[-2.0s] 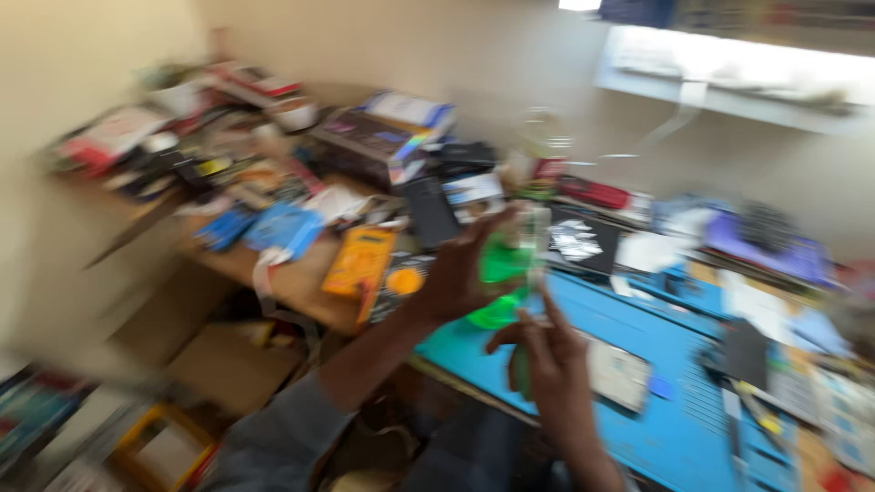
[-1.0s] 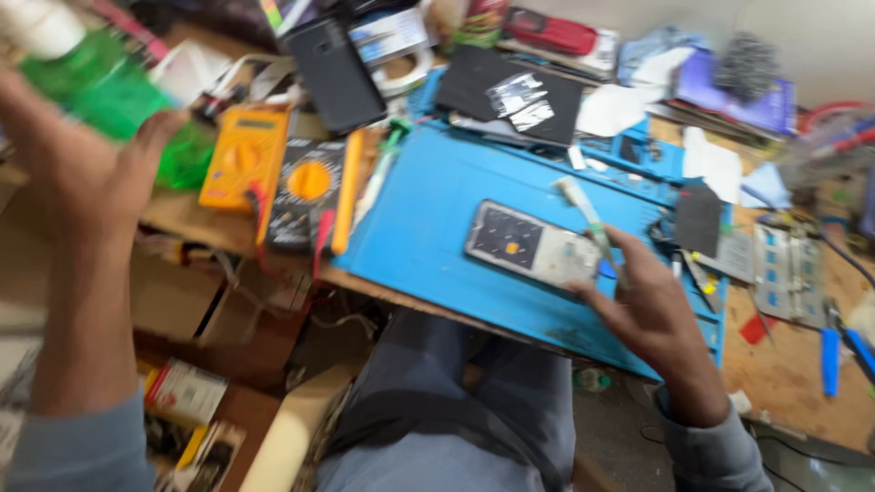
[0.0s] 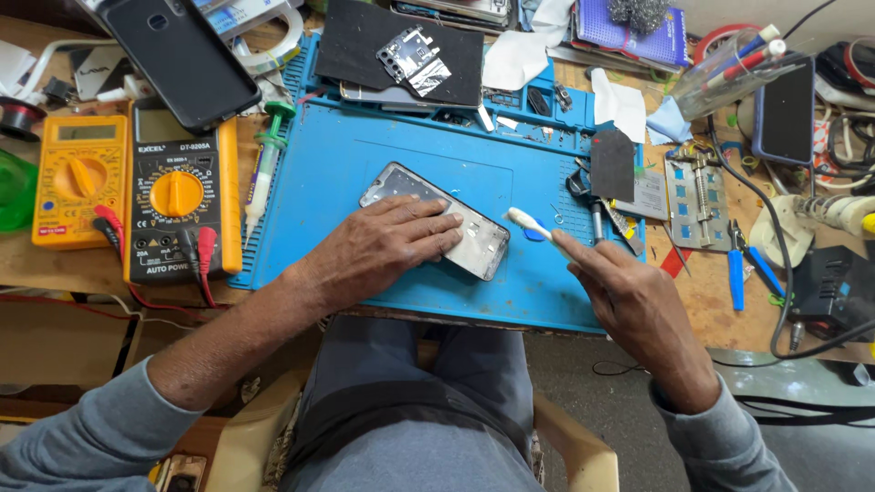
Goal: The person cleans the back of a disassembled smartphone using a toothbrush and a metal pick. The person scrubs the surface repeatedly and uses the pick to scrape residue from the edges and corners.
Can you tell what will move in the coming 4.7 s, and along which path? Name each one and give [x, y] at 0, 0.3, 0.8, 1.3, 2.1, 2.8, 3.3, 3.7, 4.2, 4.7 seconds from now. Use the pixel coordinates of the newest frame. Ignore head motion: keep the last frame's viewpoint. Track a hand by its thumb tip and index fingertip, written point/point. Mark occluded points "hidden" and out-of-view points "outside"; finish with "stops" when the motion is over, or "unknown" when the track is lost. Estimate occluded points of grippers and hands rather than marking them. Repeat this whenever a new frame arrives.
green and white toothbrush: [563, 245] [536, 239] [526, 240] [469, 209] [451, 200] [450, 200] [545, 258] [455, 201] [518, 239] [538, 252]
right hand: [574, 272]/[558, 230] [551, 268]/[525, 228] [544, 264]/[515, 227] [488, 221]/[456, 185] [469, 210]/[439, 173] [466, 208]/[436, 173] [560, 285]/[532, 245] [478, 216]/[441, 177] [546, 265]/[508, 226] [563, 279]/[528, 238]

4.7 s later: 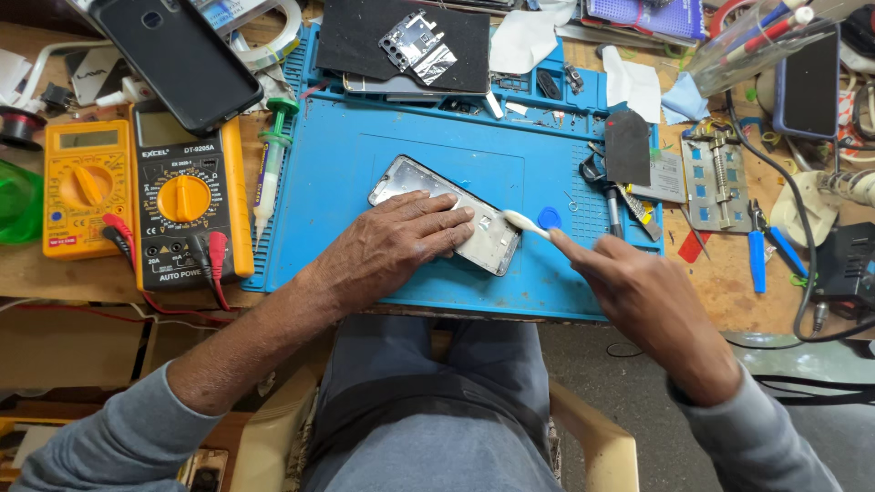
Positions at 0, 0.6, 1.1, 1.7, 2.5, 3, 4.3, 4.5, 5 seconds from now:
green and white toothbrush: [561, 242] [459, 194] [515, 221] [462, 197] [443, 195] [448, 192] [565, 239] [564, 269] [566, 257]
right hand: [587, 268]/[549, 227] [486, 205]/[442, 167] [540, 239]/[503, 202] [489, 212]/[443, 171] [468, 208]/[425, 170] [472, 203]/[429, 164] [603, 270]/[560, 227] [590, 293]/[552, 252] [588, 300]/[557, 253]

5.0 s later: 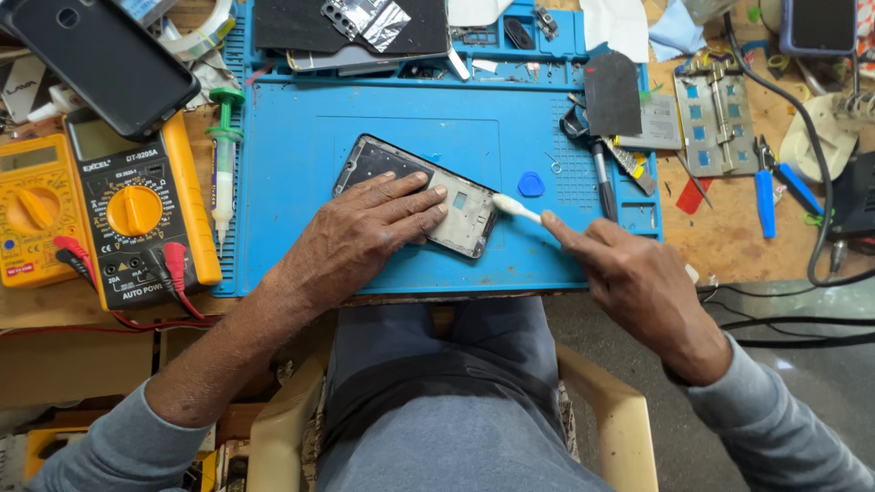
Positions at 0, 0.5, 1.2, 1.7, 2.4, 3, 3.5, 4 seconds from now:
green and white toothbrush: [555, 225] [535, 274] [551, 247] [549, 230] [477, 193] [490, 202] [495, 206] [422, 170]
right hand: [581, 268]/[543, 222] [574, 291]/[525, 260] [581, 283]/[544, 240] [576, 262]/[539, 221] [521, 214]/[472, 179] [544, 223]/[486, 184] [543, 227]/[492, 185] [464, 182]/[417, 142]

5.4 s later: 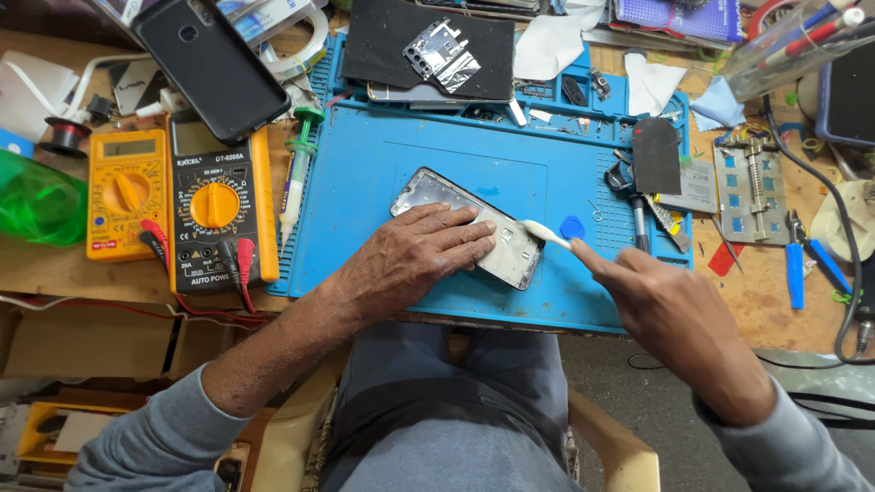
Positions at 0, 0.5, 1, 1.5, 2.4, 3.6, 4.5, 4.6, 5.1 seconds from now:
green and white toothbrush: [581, 251] [516, 177] [710, 165] stops
thin metal pick: [727, 246] [744, 244] [759, 242] [772, 240] [787, 329] [619, 248] [604, 252] [603, 246] [605, 242]
disassembled smartphone: [468, 228] [492, 226] [488, 225] [505, 225] [504, 217] [481, 223] stops
left hand: [458, 258]/[490, 236] [478, 257]/[514, 237] [470, 258]/[510, 241] [491, 265]/[523, 242] [481, 255]/[517, 233] [471, 247]/[509, 237] [473, 250]/[506, 242] stops
right hand: [622, 284]/[574, 239] [567, 213]/[544, 164] [857, 222]/outside [800, 264]/[806, 252] [809, 365]/[791, 342] [576, 245]/[577, 234] [562, 242]/[559, 231] stops

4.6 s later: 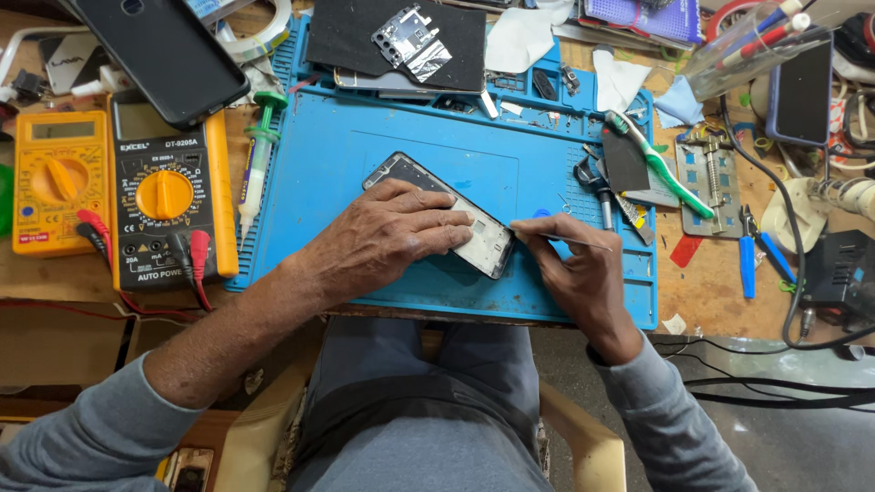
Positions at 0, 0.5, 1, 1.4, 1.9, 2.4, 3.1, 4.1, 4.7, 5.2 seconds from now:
thin metal pick: [561, 239] [563, 236] [552, 231] [560, 226] [556, 223] [533, 204] [535, 207] [516, 192] [496, 175] [477, 162]
right hand: [522, 235]/[517, 223] [521, 233]/[519, 225] [510, 225]/[508, 217] [514, 226]/[516, 220] [506, 220]/[506, 214] [498, 215]/[499, 209] [487, 206]/[490, 200] [465, 188]/[469, 181] [452, 178]/[453, 173] [439, 171]/[440, 162]

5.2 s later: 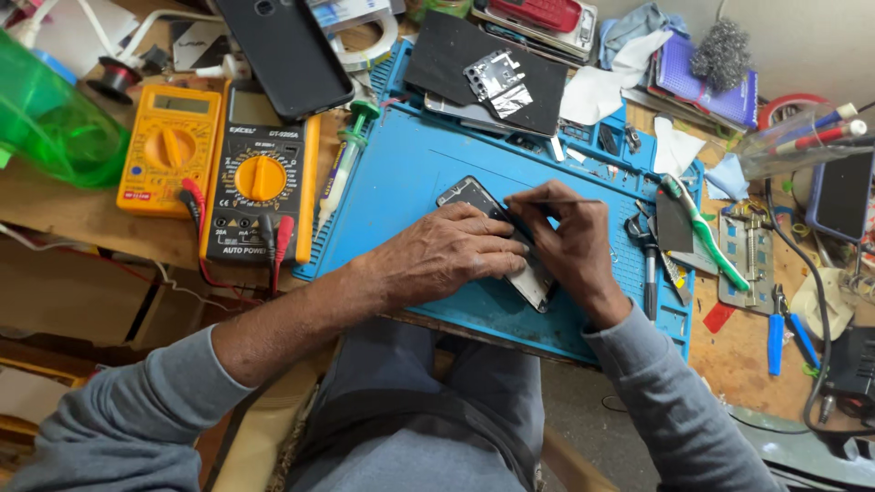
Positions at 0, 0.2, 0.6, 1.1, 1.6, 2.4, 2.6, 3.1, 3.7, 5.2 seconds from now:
thin metal pick: [551, 201] [545, 188] [545, 189] [535, 171] [531, 168] [534, 169] [538, 170] [564, 199] [595, 229] [671, 318]
disassembled smartphone: [499, 243] [498, 244] [502, 247] [499, 246] [502, 248] [503, 244] [506, 244] [503, 245] [508, 245] [532, 249]
left hand: [499, 268]/[521, 264] [496, 274]/[517, 267] [499, 273]/[523, 267] [494, 274]/[519, 270] [496, 275]/[521, 270] [498, 274]/[521, 267] [499, 275]/[523, 267] [499, 273]/[525, 265] [497, 269]/[526, 265] [509, 257]/[540, 259]
right hand: [513, 202]/[515, 194] [509, 202]/[510, 196] [502, 191]/[504, 183] [500, 187]/[501, 181] [488, 176]/[493, 171] [498, 183]/[500, 177] [506, 188]/[510, 184] [518, 200]/[518, 196] [543, 229]/[545, 224] [800, 351]/[851, 333]

